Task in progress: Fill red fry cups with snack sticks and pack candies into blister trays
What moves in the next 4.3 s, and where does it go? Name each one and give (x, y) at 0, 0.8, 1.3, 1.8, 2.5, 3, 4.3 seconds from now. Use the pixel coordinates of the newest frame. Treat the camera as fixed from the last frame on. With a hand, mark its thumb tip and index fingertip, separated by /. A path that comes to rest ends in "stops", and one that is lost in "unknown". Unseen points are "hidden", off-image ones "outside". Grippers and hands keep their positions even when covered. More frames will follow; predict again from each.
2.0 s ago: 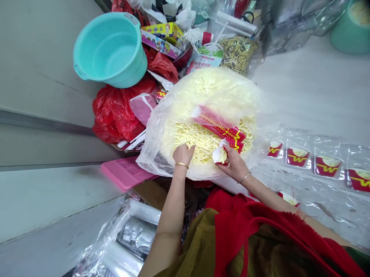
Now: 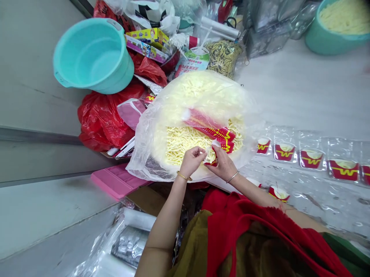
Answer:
red fry cup: (212, 158) (238, 169) (323, 209) (319, 206) (309, 204) stops
red fry cup: hidden (224, 145) (224, 145) (224, 145) (224, 145) (224, 145) (209, 155)
left hand: (206, 154)/(205, 156) (245, 179)/(243, 168) (322, 215)/(316, 214) (318, 208)/(316, 207) (313, 195)/(313, 187) (216, 145)/(214, 146) (201, 151)/(200, 151)
right hand: (208, 164)/(211, 146) (239, 175)/(239, 161) (310, 215)/(337, 209) (319, 216)/(326, 208) (309, 216)/(308, 207) (255, 177)/(250, 169) (209, 162)/(210, 142)

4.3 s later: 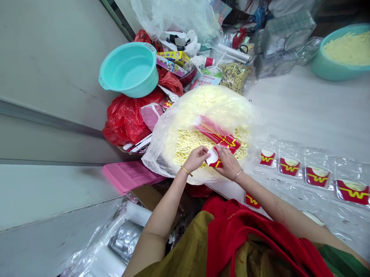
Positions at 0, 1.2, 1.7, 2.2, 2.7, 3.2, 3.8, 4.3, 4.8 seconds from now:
red fry cup: (214, 158) (216, 161) (217, 159) (220, 166) (218, 164) (212, 161) (219, 163) stops
left hand: (208, 152)/(206, 152) (204, 150)/(203, 151) (212, 156)/(211, 157) (219, 167)/(222, 169) (186, 149)/(187, 148) (208, 155)/(206, 156) (218, 162)/(218, 166) (190, 152)/(192, 148) (194, 147)/(193, 148)
right hand: (214, 164)/(216, 145) (212, 168)/(218, 152) (214, 164)/(218, 149) (217, 171)/(218, 157) (214, 171)/(219, 156) (208, 168)/(212, 151) (215, 168)/(217, 154) (215, 169)/(219, 154) (217, 169)/(222, 154)

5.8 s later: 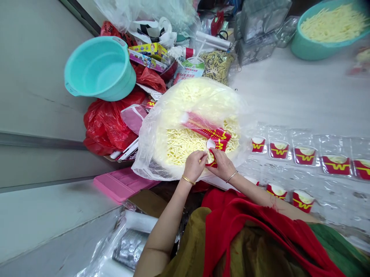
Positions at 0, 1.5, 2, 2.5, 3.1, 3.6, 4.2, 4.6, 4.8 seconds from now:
red fry cup: (211, 158) (342, 207) (342, 217) stops
red fry cup: hidden hidden (231, 145) (225, 152) (235, 164) (217, 161) (217, 161) (224, 162) (223, 159)
left hand: (208, 157)/(210, 158) (343, 210)/(339, 209) (277, 161)/(273, 156) (219, 149)/(217, 149) (194, 158)/(194, 153) (196, 153)/(193, 153) (213, 158)/(215, 158) (218, 160)/(221, 158) (205, 158)/(201, 158)
right hand: (207, 165)/(209, 149) (346, 214)/(343, 216) (327, 216)/(330, 217) (230, 165)/(235, 146) (229, 169)/(237, 152) (213, 170)/(218, 150) (213, 166)/(212, 150) (221, 166)/(223, 151) (220, 165)/(227, 148)

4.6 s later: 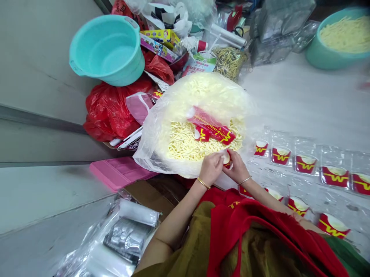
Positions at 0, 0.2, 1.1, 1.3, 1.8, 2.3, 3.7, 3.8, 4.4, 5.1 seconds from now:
red fry cup: (227, 160) (226, 157) (218, 158) (221, 161) (226, 158) (217, 156) (219, 158) (219, 159) (247, 174) outside
left hand: (221, 158)/(224, 156) (207, 155)/(203, 154) (216, 157)/(216, 156) (218, 159)/(220, 162) (208, 152)/(207, 151) (208, 149)/(205, 148) (208, 151)/(206, 152) (217, 158)/(216, 156) (248, 174)/(248, 171) outside
right hand: (222, 165)/(226, 150) (222, 163)/(230, 147) (214, 165)/(216, 149) (218, 166)/(218, 151) (222, 164)/(228, 148) (214, 162)/(218, 146) (217, 164)/(221, 148) (217, 165)/(221, 149) (241, 178)/(245, 164) outside

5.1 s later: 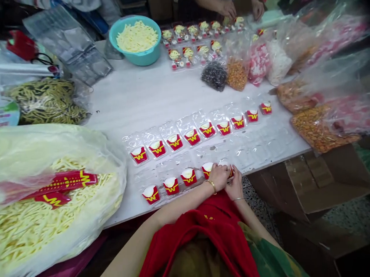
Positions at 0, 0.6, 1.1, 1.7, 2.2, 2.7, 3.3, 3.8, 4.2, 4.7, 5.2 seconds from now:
red fry cup: (230, 172) (227, 163) (225, 165) (225, 172) stops
red fry cup: (53, 200) (53, 200) (53, 200) (53, 200) (81, 206) (111, 200) (90, 214) (84, 215) (87, 215) (89, 211) (87, 211)
left hand: (227, 175)/(228, 173) (226, 169)/(228, 163) (207, 179)/(214, 172) (71, 206)/(72, 200) (60, 224)/(62, 224) (68, 218)/(69, 224) (10, 248)/(19, 247) (39, 238)/(43, 232) (54, 235)/(60, 228) (55, 224)/(63, 211) (22, 244)/(29, 239)
right hand: (223, 178)/(231, 165) (227, 169)/(227, 165) (225, 170)/(227, 166) (196, 179)/(199, 168) (75, 236)/(55, 222) (88, 225)/(94, 196) (70, 238)/(64, 212) (65, 231)/(47, 220) (77, 229)/(58, 219) (71, 231)/(62, 211) (67, 232)/(60, 212)

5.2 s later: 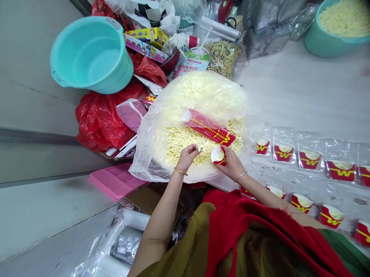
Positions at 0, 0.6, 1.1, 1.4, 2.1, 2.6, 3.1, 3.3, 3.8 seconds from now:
red fry cup: (219, 156) (218, 158) (221, 158) (222, 157) (215, 154) (225, 157) (226, 158) (231, 167) (354, 200)
left hand: (201, 151)/(201, 151) (214, 158)/(213, 159) (211, 152)/(212, 152) (202, 144)/(202, 144) (208, 151)/(205, 152) (216, 149)/(214, 147) (220, 160)/(221, 154) (233, 174)/(233, 168) (340, 205)/(346, 205)
right hand: (215, 163)/(220, 146) (215, 164)/(216, 148) (219, 165)/(223, 149) (219, 164)/(224, 148) (212, 162)/(216, 146) (222, 164)/(227, 149) (222, 165)/(227, 150) (228, 169)/(228, 156) (322, 198)/(336, 186)

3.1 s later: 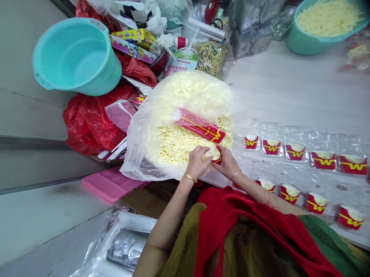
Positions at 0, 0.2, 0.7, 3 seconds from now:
red fry cup: (215, 154) (218, 161) (315, 182) hidden
left hand: (210, 156)/(210, 151) (222, 169)/(222, 163) (319, 191)/(325, 190) (172, 119)/(174, 118)
right hand: (212, 162)/(216, 146) (218, 165)/(217, 152) (305, 186)/(316, 173) unknown

